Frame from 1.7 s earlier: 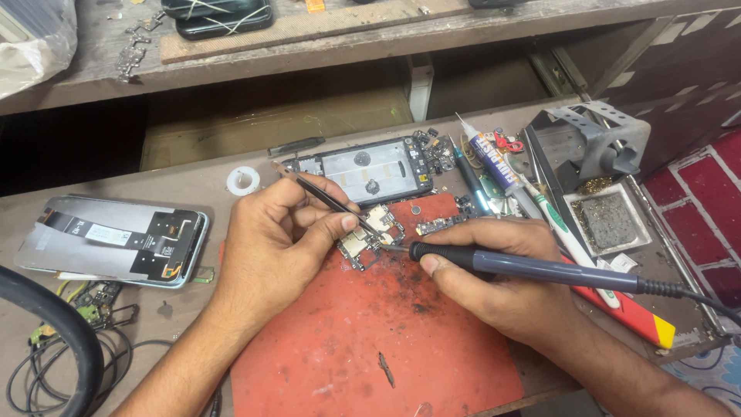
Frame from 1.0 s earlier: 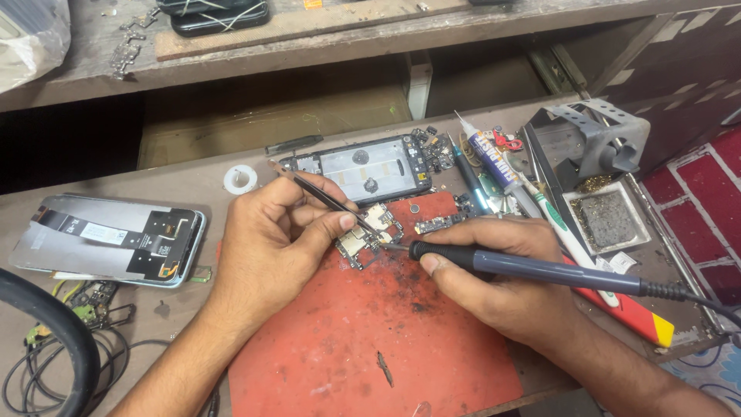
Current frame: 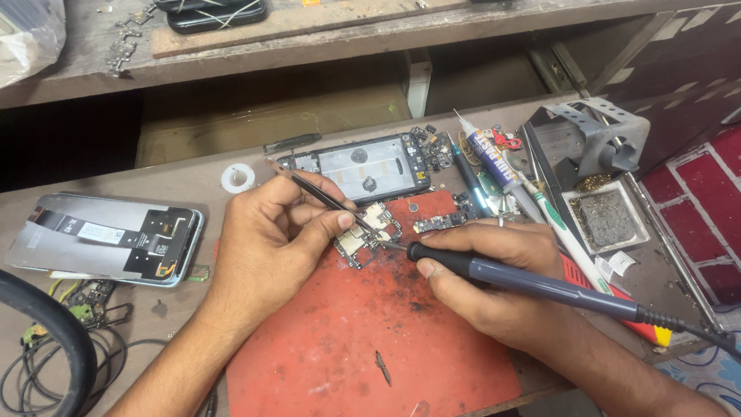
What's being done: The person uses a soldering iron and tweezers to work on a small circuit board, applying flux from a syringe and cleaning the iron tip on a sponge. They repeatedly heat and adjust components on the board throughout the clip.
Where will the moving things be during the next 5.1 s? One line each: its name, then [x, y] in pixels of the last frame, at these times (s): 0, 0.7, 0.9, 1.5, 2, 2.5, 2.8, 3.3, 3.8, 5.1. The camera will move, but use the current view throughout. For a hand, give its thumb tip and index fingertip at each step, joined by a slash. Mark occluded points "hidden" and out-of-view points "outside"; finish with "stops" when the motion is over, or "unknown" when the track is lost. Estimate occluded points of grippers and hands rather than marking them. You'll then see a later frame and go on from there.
blue-grey soldering iron: [523, 279] [520, 278] [521, 277] [521, 279] [523, 278] [520, 279] [520, 279] [522, 279] [523, 279] [546, 260]
metal tweezers: [326, 199] [326, 199] [326, 200] [326, 199] [325, 199] [325, 199] [325, 199] [327, 199] [327, 200] [292, 184]
left hand: [345, 217]/[341, 203] [345, 215]/[342, 201] [344, 216]/[342, 201] [345, 216]/[342, 201] [344, 216]/[341, 201] [344, 216]/[342, 201] [345, 216]/[343, 201] [345, 216]/[342, 203] [345, 217]/[341, 202] [327, 204]/[324, 185]
right hand: [428, 265]/[427, 246] [424, 268]/[423, 248] [427, 263]/[427, 247] [426, 266]/[425, 248] [428, 265]/[427, 248] [426, 268]/[425, 250] [426, 266]/[426, 250] [429, 264]/[428, 248] [429, 265]/[429, 250] [458, 239]/[458, 218]

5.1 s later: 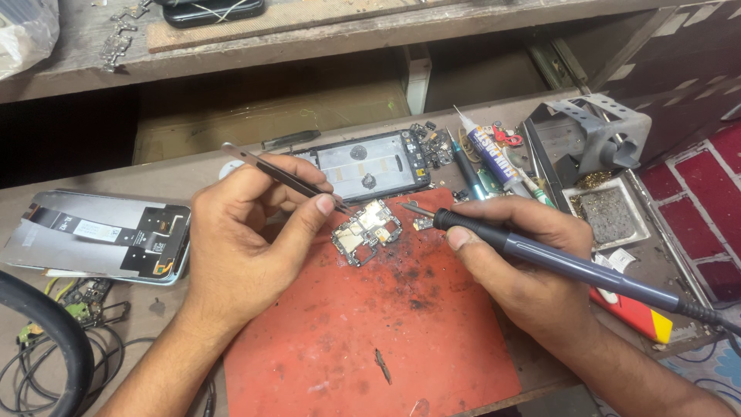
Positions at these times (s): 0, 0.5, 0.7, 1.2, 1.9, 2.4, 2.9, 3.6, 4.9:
metal tweezers: [289, 180] [327, 219] [333, 226] [335, 231] [299, 196] [355, 258] [365, 247] [360, 224] [310, 187]
small phone circuit board with silver shields: [366, 232] [372, 228] [373, 228] [373, 228] [387, 252] [404, 261] [404, 261] [398, 264] [398, 228]
left hand: [325, 200]/[321, 181] [349, 244]/[347, 234] [353, 251]/[348, 239] [354, 252]/[349, 240] [334, 226]/[332, 209] [379, 286]/[382, 265] [387, 280]/[373, 272] [377, 258]/[378, 214] [324, 194]/[313, 175]
right hand: [458, 236]/[457, 215] [457, 237]/[457, 215] [457, 237]/[457, 215] [457, 237]/[456, 216] [464, 232]/[462, 209] [463, 227]/[465, 207] [462, 230]/[462, 207] [458, 234]/[459, 211] [474, 223]/[474, 199]

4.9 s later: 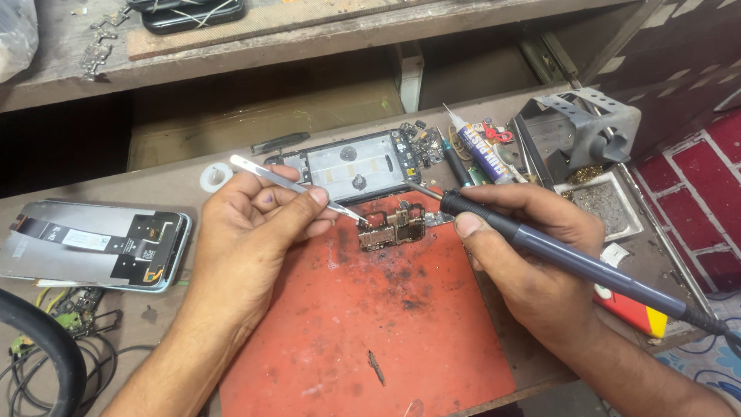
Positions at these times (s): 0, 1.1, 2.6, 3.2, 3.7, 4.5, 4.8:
blue-grey soldering iron: [551, 253] [549, 252] [562, 248] [560, 249] [555, 248] [545, 252] [534, 257]
metal tweezers: [300, 190] [311, 190] [376, 165] [350, 176] [334, 218] [331, 207] [345, 192]
left hand: [313, 197]/[303, 177] [338, 207]/[323, 181] [396, 186]/[387, 166] [366, 193]/[361, 174] [353, 238]/[346, 222] [356, 228]/[347, 207] [359, 208]/[355, 184]
right hand: [464, 222]/[464, 198] [462, 221]/[462, 198] [471, 211]/[474, 189] [470, 212]/[470, 191] [466, 214]/[467, 193] [455, 224]/[457, 200] [449, 230]/[446, 204]

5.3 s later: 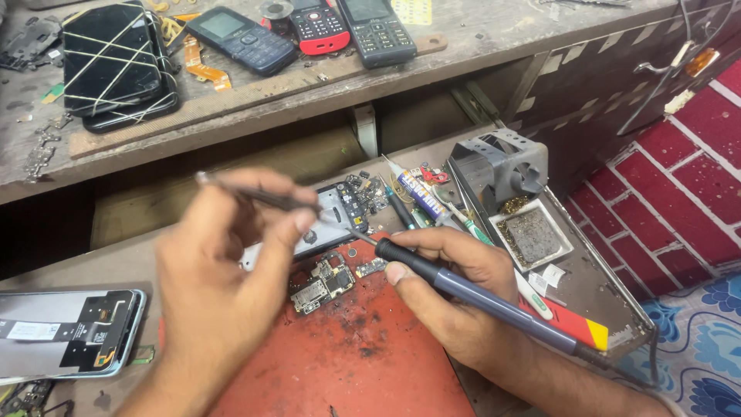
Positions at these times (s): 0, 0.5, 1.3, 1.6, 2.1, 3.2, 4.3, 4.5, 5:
blue-grey soldering iron: [470, 294] [480, 283] [478, 254] [488, 257] [493, 268] [503, 228] [437, 142] [432, 148] [422, 173]
metal tweezers: [266, 197] [269, 197] [367, 218] [391, 249] hidden [476, 370] outside outside outside
left hand: [299, 214]/[287, 189] [287, 204]/[289, 181] [342, 256]/[378, 209] [372, 278]/[406, 225] [414, 263]/[444, 209] [447, 222]/[456, 187] [459, 124]/[448, 81] [460, 128]/[448, 92] [451, 160]/[438, 127]
right hand: [396, 273]/[391, 245] [404, 265]/[410, 243] [412, 246]/[428, 233] [422, 245]/[423, 226] [422, 242]/[426, 223] [493, 358]/[460, 373] [562, 7]/outside [548, 3]/outside [532, 10]/outside

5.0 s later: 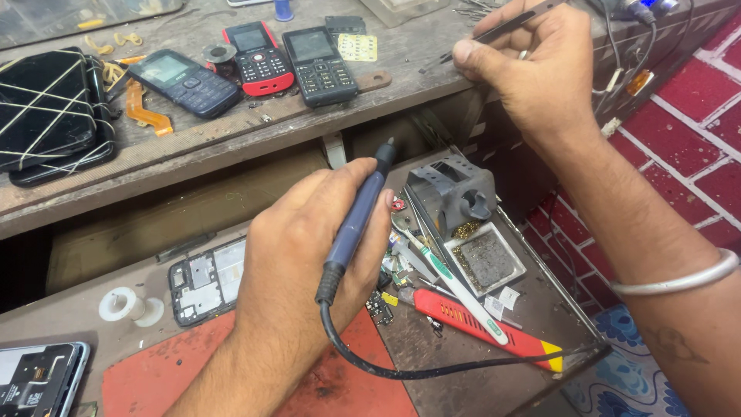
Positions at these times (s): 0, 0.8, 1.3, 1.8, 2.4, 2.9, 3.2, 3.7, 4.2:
blue-grey soldering iron: [358, 214] [348, 231] [345, 235] [343, 240] [338, 245] [328, 248] [280, 274] [224, 360] [240, 375]
metal tweezers: [496, 34] [492, 39] [503, 29] [487, 39] [494, 39] [497, 39] [485, 83] [378, 241] [368, 257]
left hand: [384, 201]/[371, 170] [372, 216]/[362, 183] [367, 222]/[358, 189] [364, 228]/[355, 191] [359, 231]/[350, 196] [352, 229]/[340, 194] [306, 254]/[295, 219] [250, 334]/[234, 299] [267, 346]/[251, 309]
right hand: [466, 47]/[481, 31] [462, 51]/[475, 35] [466, 38]/[475, 29] [453, 54]/[466, 44] [455, 51]/[471, 51] [456, 43]/[470, 39] [452, 92]/[460, 84] [356, 258]/[356, 246] [351, 274]/[350, 257]

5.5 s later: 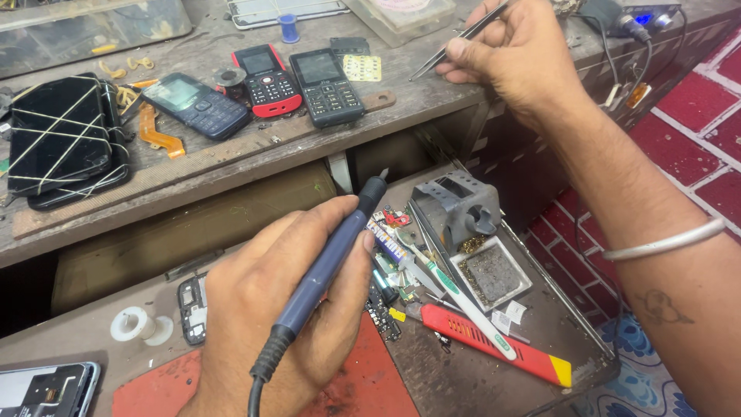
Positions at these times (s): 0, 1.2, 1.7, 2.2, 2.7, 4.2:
blue-grey soldering iron: [328, 262] [244, 352] [225, 410] [237, 410] [329, 330] [476, 244]
metal tweezers: [462, 39] [438, 149] [380, 249] [393, 243] [583, 215] [478, 240]
left hand: [365, 237]/[354, 208] [282, 319]/[267, 282] [262, 376]/[244, 335] [270, 375]/[256, 340] [342, 316]/[330, 270] [456, 272]/[452, 241]
right hand: [456, 40]/[472, 22] [413, 174]/[425, 153] [369, 270]/[375, 249] [378, 266]/[385, 245] [584, 204]/[606, 200] [475, 272]/[492, 251]

